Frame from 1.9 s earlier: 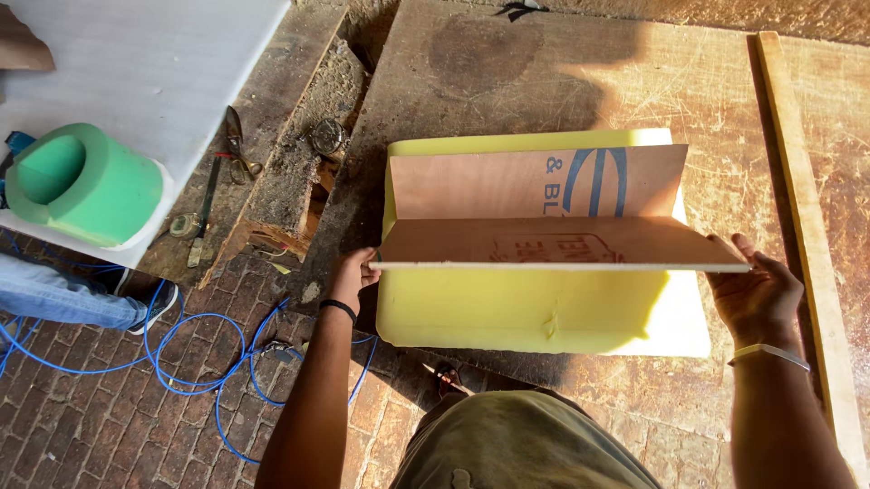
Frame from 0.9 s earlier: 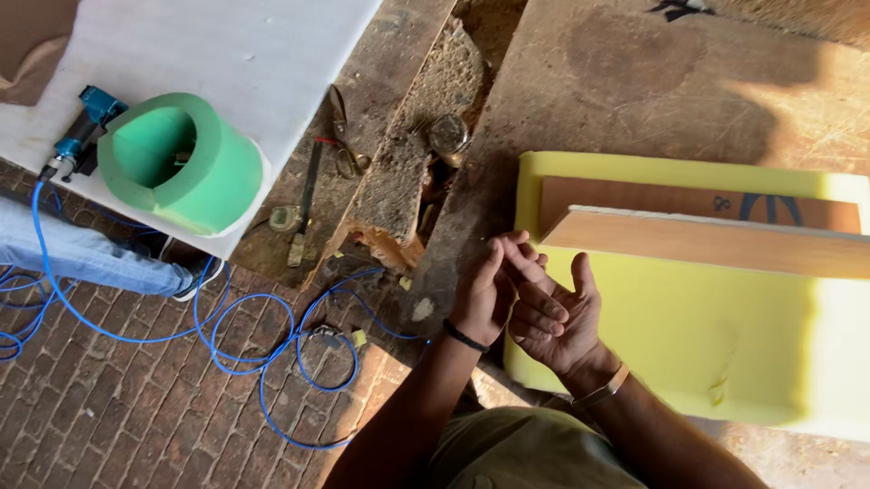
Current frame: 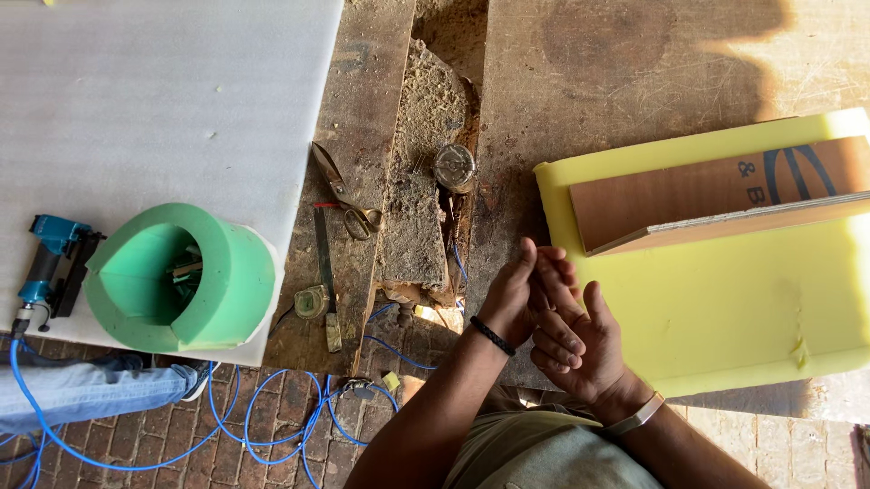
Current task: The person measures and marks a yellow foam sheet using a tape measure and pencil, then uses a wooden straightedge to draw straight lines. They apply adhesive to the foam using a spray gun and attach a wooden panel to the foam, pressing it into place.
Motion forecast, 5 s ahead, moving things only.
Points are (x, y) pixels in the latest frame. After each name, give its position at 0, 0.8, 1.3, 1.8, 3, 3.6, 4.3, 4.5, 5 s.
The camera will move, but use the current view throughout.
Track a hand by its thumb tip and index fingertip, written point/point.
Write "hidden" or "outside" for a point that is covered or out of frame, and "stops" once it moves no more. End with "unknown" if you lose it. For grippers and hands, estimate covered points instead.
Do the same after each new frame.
L-shaped plywood panel: (727, 201) (727, 201) (727, 201) (727, 201) (752, 180) (765, 197) stops
metal spray gun: (455, 173) (462, 177) (460, 150) (426, 228) outside (821, 330) outside outside outside
blue air hose: (319, 401) (319, 401) (319, 401) (319, 401) (548, 407) (627, 422) (559, 415) (587, 395) (523, 355)
left hand: (525, 246)/(555, 260) (455, 208)/(459, 138) (448, 184)/(455, 91) (415, 250)/(404, 113) (528, 199)/(537, 150) (522, 201)/(537, 156) (614, 351)/(604, 329) (709, 421)/(697, 420) (610, 403)/(579, 407)
right hand: (595, 281)/(539, 261) (580, 308)/(549, 300) (541, 313)/(523, 306) (411, 290)/(447, 239) (719, 361)/(750, 320) (686, 355)/(713, 315) (745, 343)/(751, 322) (784, 327)/(789, 300) outside

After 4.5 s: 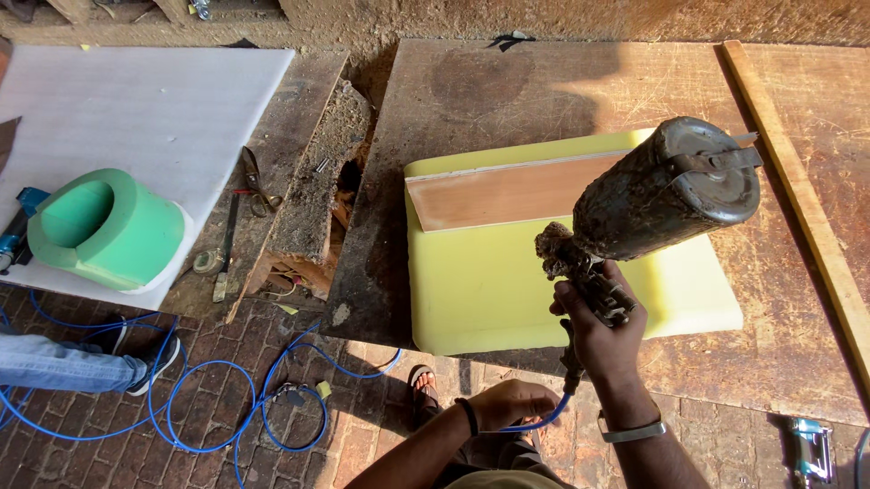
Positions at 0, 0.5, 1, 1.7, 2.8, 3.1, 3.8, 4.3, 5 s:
metal spray gun: (632, 217) (782, 201) outside (789, 244) (616, 241) (618, 264) (717, 275) (735, 276) (762, 284)
blue air hose: (523, 427) (490, 390) (514, 352) (504, 366) (425, 344) (445, 352) (482, 349) (508, 362) (519, 371)
left hand: (548, 398)/(556, 410) (485, 394)/(461, 400) (506, 350)/(487, 349) (497, 362)/(480, 357) (421, 341)/(410, 335) (440, 346)/(428, 338) (482, 350)/(466, 340) (506, 361)/(489, 350) (518, 357)/(508, 356)
right hand: (564, 287)/(575, 268) (675, 260)/(694, 233) (769, 257)/(794, 232) (708, 284)/(726, 262) (537, 308)/(558, 283) (554, 327)/(585, 297) (627, 331)/(637, 316) (655, 338)/(665, 314) (693, 346)/(714, 314)

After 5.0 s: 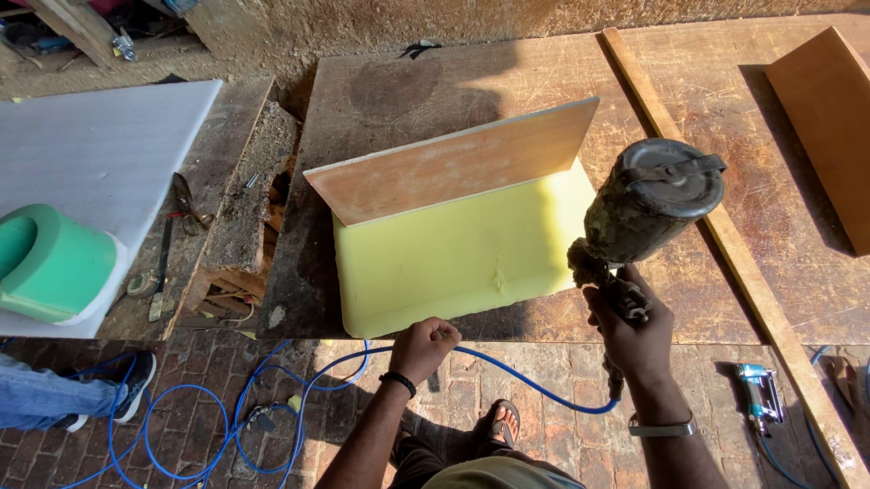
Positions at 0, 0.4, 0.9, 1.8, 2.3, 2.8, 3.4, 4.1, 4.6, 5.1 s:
metal spray gun: (636, 228) (680, 226) (691, 232) (711, 206) (695, 222) (524, 219) (534, 243) (622, 236) (659, 223) (707, 221)
blue air hose: (459, 349) (456, 344) (465, 337) (473, 338) (444, 339) (381, 355) (399, 343) (437, 337) (470, 343) (474, 340)
left hand: (457, 336)/(450, 338) (453, 331)/(447, 334) (460, 324)/(453, 327) (468, 326)/(461, 329) (437, 323)/(433, 327) (376, 338)/(373, 341) (390, 327)/(390, 329) (434, 323)/(430, 324) (466, 333)/(460, 332) (471, 328)/(465, 328)
right hand: (590, 293)/(605, 263) (610, 284)/(621, 264) (619, 286)/(632, 261) (642, 266)/(665, 240) (612, 278)/(623, 257) (480, 290)/(487, 268) (485, 307)/(497, 292) (560, 299)/(565, 289) (607, 289)/(630, 261) (637, 282)/(660, 255)

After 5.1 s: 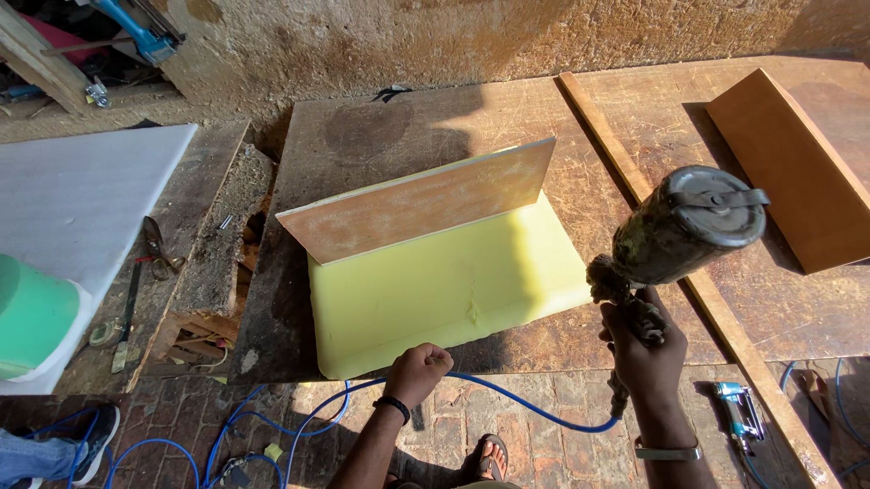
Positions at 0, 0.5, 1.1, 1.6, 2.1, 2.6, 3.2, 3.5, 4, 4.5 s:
metal spray gun: (663, 249) (655, 262) (472, 273) (448, 269) (460, 325) (539, 315) (649, 296) (698, 288) (688, 250) (562, 250)
blue air hose: (454, 374) (447, 384) (369, 421) (350, 417) (371, 437) (412, 437) (462, 418) (474, 413) (461, 399) (416, 416)
left hand: (451, 361)/(445, 362) (443, 369)/(437, 371) (368, 394)/(368, 401) (351, 393)/(351, 400) (377, 413)/(374, 413) (419, 416)/(412, 419) (467, 401)/(462, 405) (479, 397)/(472, 401) (460, 386)/(456, 391) (416, 395)/(412, 401)
right hand: (605, 309)/(625, 282) (598, 320)/(613, 293) (457, 341)/(476, 303) (425, 337)/(441, 311) (439, 398)/(464, 360) (510, 383)/(526, 352) (605, 352)/(617, 328) (639, 341)/(652, 321) (626, 307)/(638, 287) (529, 318)/(535, 288)

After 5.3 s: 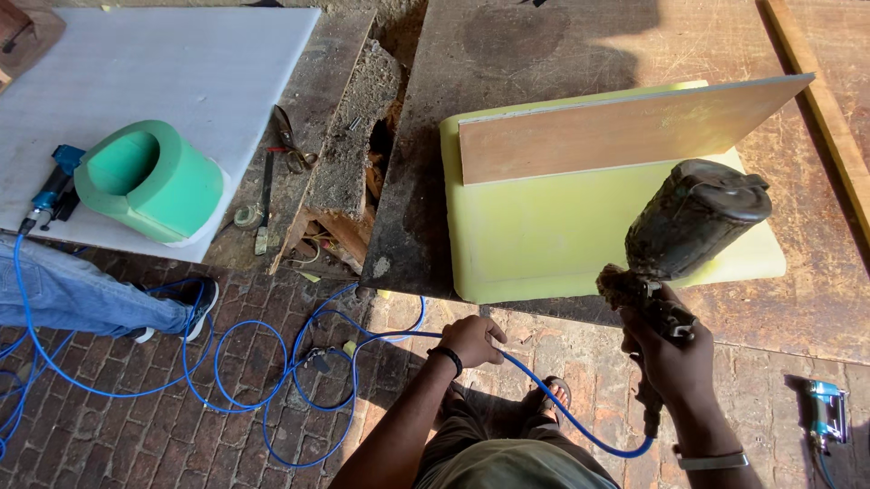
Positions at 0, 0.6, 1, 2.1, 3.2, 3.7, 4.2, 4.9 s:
metal spray gun: (680, 247) (743, 266) (806, 246) outside (725, 238) (650, 223) (458, 162) (385, 177)
blue air hose: (503, 355) (531, 355) (541, 341) (567, 356) (524, 359) (489, 349) (349, 323) (381, 332)
green foam container: (150, 181) (150, 181) (150, 181) (150, 181) (150, 181) (150, 181) (150, 181) (170, 195)
left hand: (504, 366)/(501, 344) (535, 361)/(530, 338) (548, 347)/(540, 326) (582, 357)/(574, 335) (529, 362)/(520, 340) (482, 349)/(473, 329) (349, 331)/(336, 315) (230, 240)/(184, 209)
right hand: (625, 313)/(639, 280) (684, 327)/(707, 296) (723, 307)/(734, 281) (811, 324)/(824, 298) (673, 316)/(675, 293) (601, 299)/(607, 273) (426, 227)/(458, 204) (373, 229)/(396, 200)

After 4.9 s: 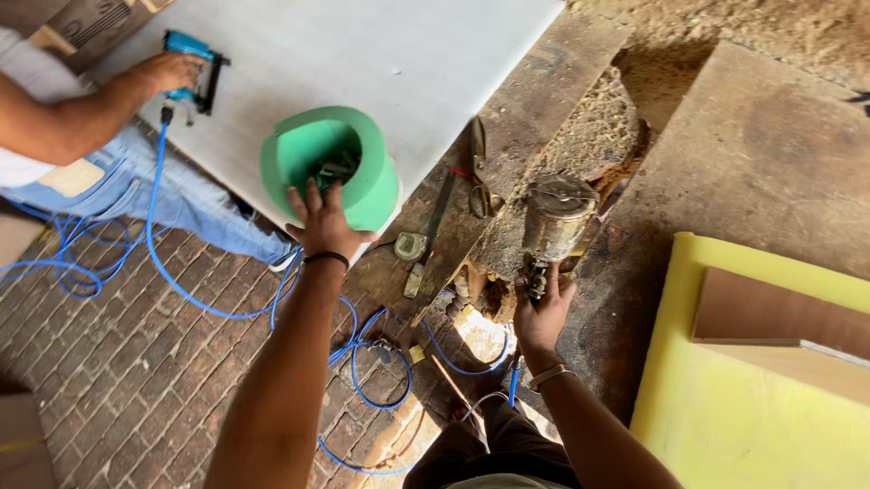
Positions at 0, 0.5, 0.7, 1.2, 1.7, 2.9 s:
green foam container: (330, 168) (434, 165) (443, 157) (469, 145) (470, 130) (469, 132)
left hand: (368, 233)/(337, 187) (425, 214)/(423, 193) (446, 209)/(444, 184) (473, 205)/(473, 172) (470, 194)/(467, 158) (474, 282)/(472, 246)
right hand: (515, 282)/(553, 259) (517, 278)/(555, 264) (521, 283)/(560, 270) (520, 274)/(560, 261) (511, 267)/(554, 253) (494, 263)/(549, 254)

